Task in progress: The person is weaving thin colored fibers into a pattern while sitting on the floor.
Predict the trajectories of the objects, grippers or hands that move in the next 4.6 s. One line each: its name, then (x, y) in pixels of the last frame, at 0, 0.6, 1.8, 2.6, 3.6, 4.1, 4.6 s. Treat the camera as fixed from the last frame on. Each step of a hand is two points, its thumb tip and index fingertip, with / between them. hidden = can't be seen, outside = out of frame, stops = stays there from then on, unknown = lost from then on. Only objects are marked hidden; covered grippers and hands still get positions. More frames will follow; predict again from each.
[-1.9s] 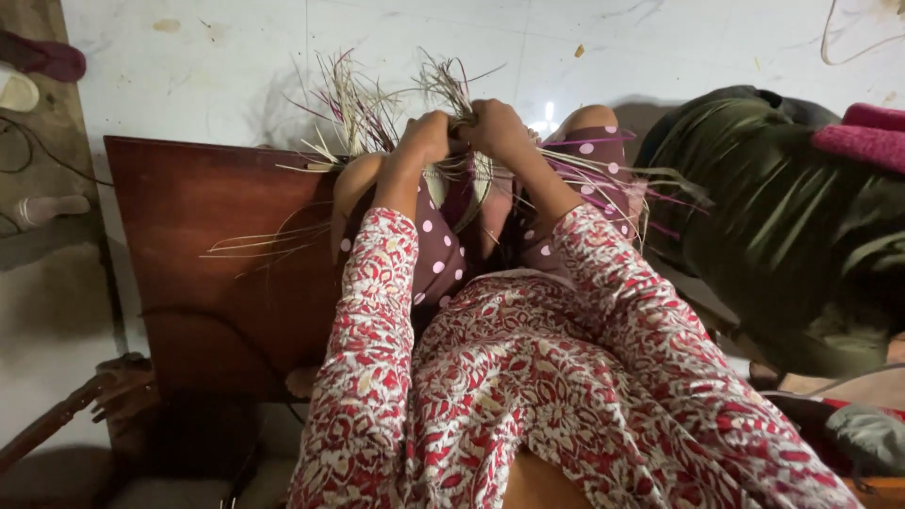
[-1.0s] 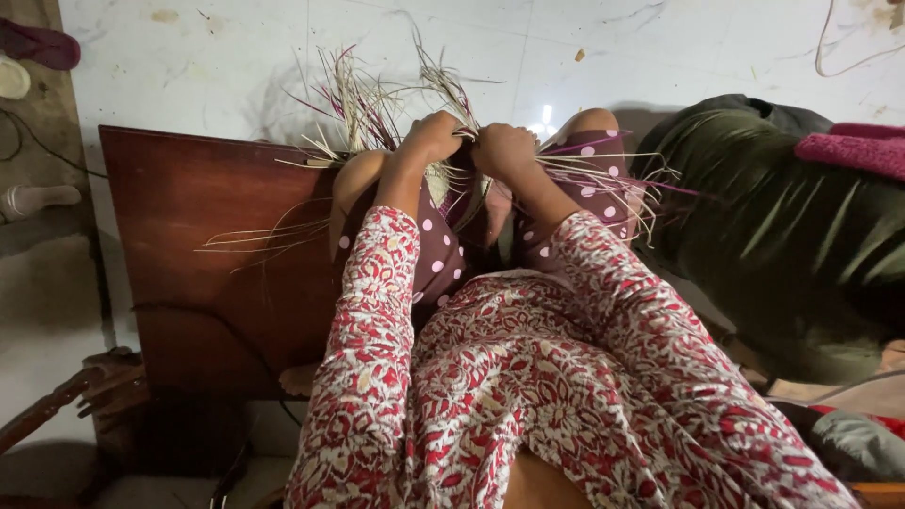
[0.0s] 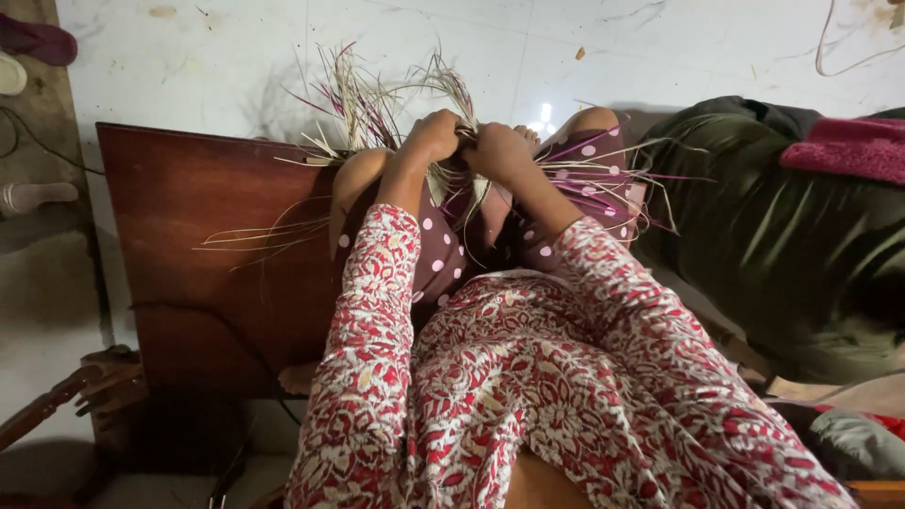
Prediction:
right hand: (464, 157)/(478, 156) (471, 129)/(480, 123) (471, 129)/(481, 136) (476, 128)/(482, 120) (484, 132)/(484, 130) (495, 123)/(493, 124) (483, 135)/(485, 128)

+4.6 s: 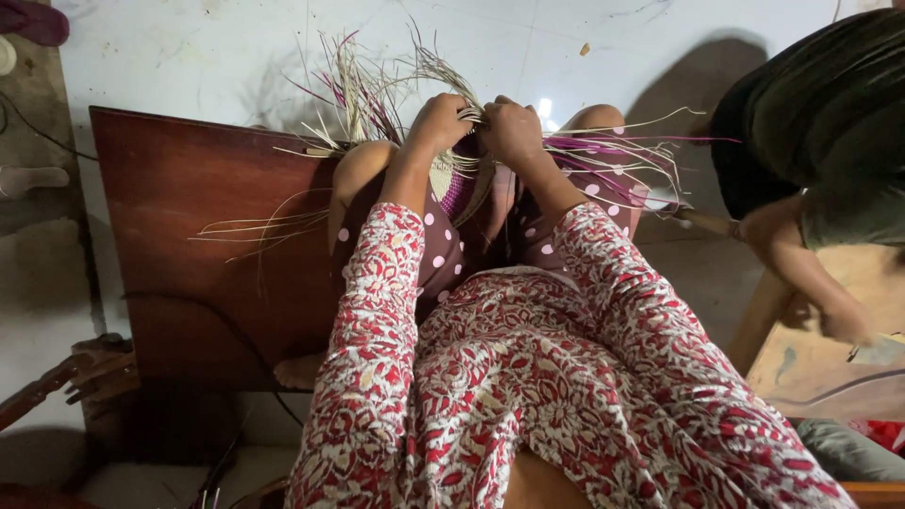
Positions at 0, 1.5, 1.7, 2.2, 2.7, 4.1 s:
left hand: (467, 128)/(469, 126) (469, 131)/(470, 136) (463, 129)/(466, 126) (463, 127)/(469, 130) (471, 132)/(476, 129) (469, 112)/(464, 104)
right hand: (484, 128)/(486, 121) (488, 125)/(495, 125) (481, 117)/(488, 116) (485, 122)/(491, 119) (489, 151)/(503, 151) (438, 140)/(445, 147)

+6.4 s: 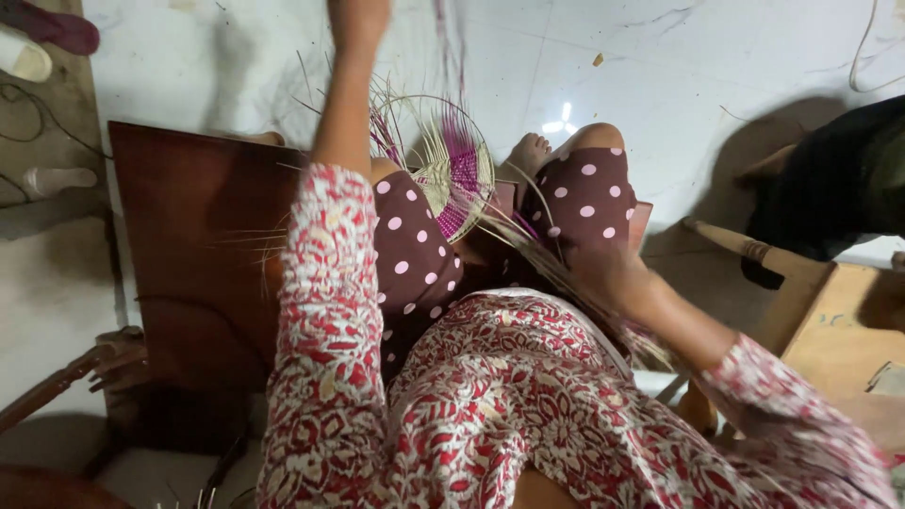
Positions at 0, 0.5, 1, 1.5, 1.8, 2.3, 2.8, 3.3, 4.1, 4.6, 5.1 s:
purple and cream woven fiber piece: (452, 167) (458, 187) stops
right hand: (581, 243)/(543, 232) (507, 168)/(510, 184) (483, 133)/(487, 141) (480, 136)/(478, 145) (477, 135)/(478, 144) (476, 145)/(474, 140) (479, 139)/(474, 145) (480, 144)/(473, 145) (476, 134)/(475, 144) stops

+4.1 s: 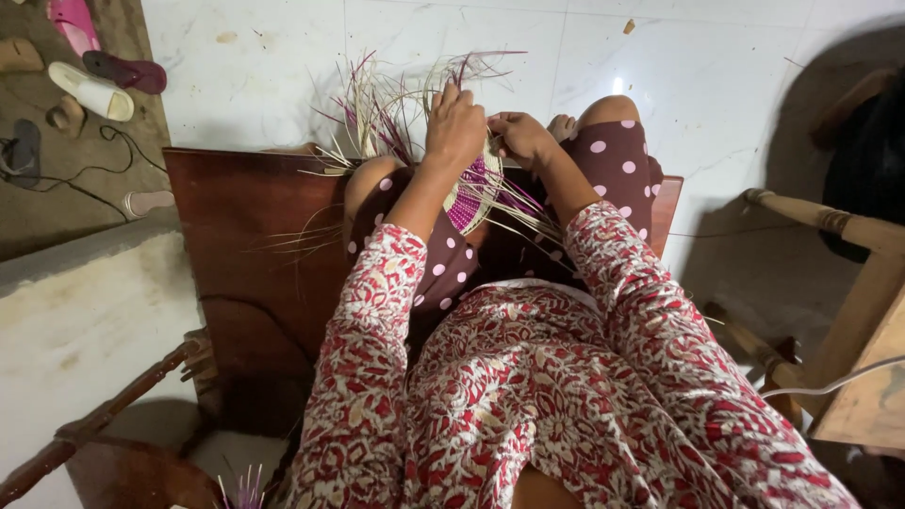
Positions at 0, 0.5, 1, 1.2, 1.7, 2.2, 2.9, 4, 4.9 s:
left hand: (478, 123)/(475, 134) (551, 58)/(561, 59) (482, 124)/(476, 128) (482, 125)/(480, 134) (331, 176)/(326, 187) (468, 130)/(465, 131) (434, 156)/(426, 151) (331, 221)/(317, 216) (397, 144)/(396, 141)
right hand: (488, 121)/(487, 131) (493, 113)/(491, 127) (490, 119)/(487, 128) (491, 127)/(487, 130) (475, 136)/(478, 130) (489, 130)/(486, 126) (491, 135)/(487, 130) (505, 132)/(496, 130) (495, 134)/(492, 125)

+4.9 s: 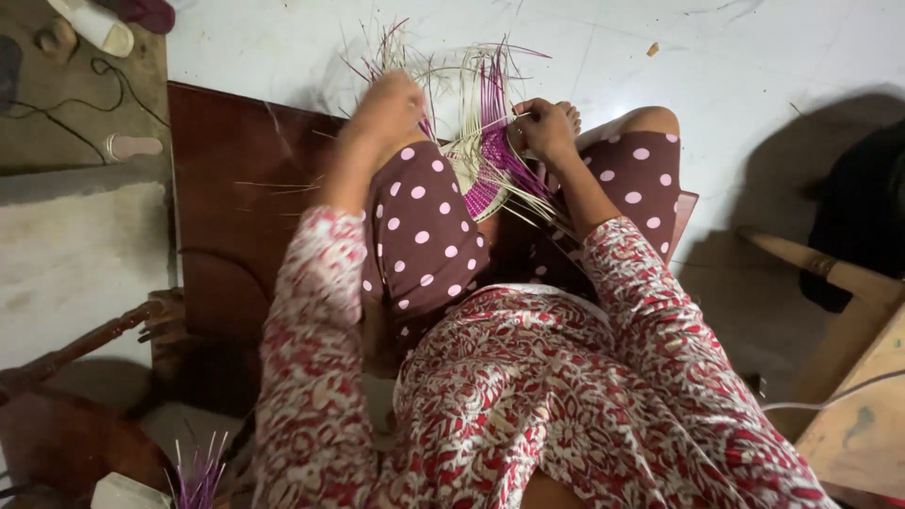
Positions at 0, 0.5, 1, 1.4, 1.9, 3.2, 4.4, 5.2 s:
left hand: (420, 116)/(418, 113) (457, 145)/(459, 140) (460, 142)/(461, 138) (445, 137)/(441, 131) (441, 133)/(444, 129) (449, 135)/(445, 129) (455, 138)/(451, 134) (463, 133)/(458, 131)
right hand: (519, 123)/(516, 114) (520, 123)/(518, 115) (523, 110)/(514, 102) (469, 134)/(478, 148) (459, 111)/(467, 122) (465, 115)/(478, 130) (473, 124)/(472, 139) (478, 98)/(480, 120)

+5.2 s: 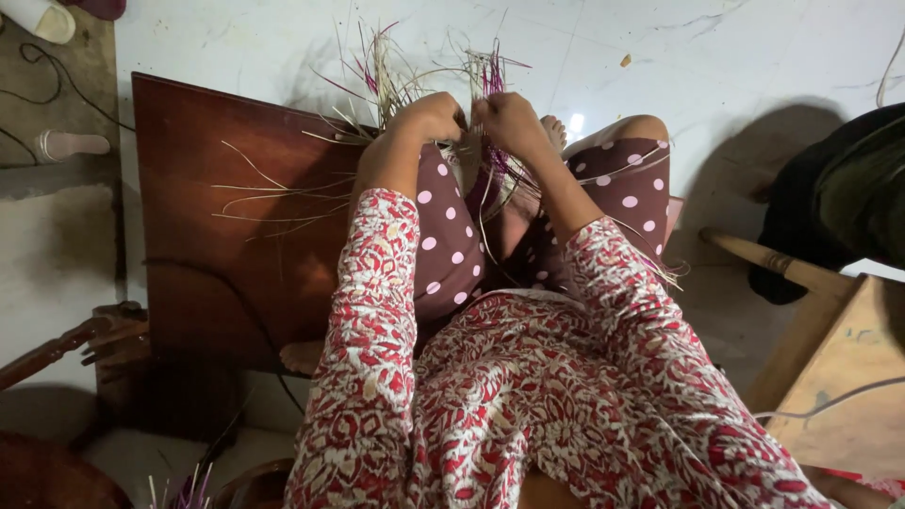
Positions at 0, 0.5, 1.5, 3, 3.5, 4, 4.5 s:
left hand: (458, 139)/(453, 137) (463, 133)/(459, 136) (455, 127)/(456, 119) (462, 132)/(458, 134) (457, 133)/(456, 134) (458, 131)/(459, 131) (478, 132)/(475, 119)
right hand: (477, 104)/(478, 127) (473, 129)/(483, 132) (463, 121)/(464, 123) (473, 145)/(477, 156) (472, 140)/(497, 146) (484, 120)/(489, 133) (471, 153)/(476, 152)

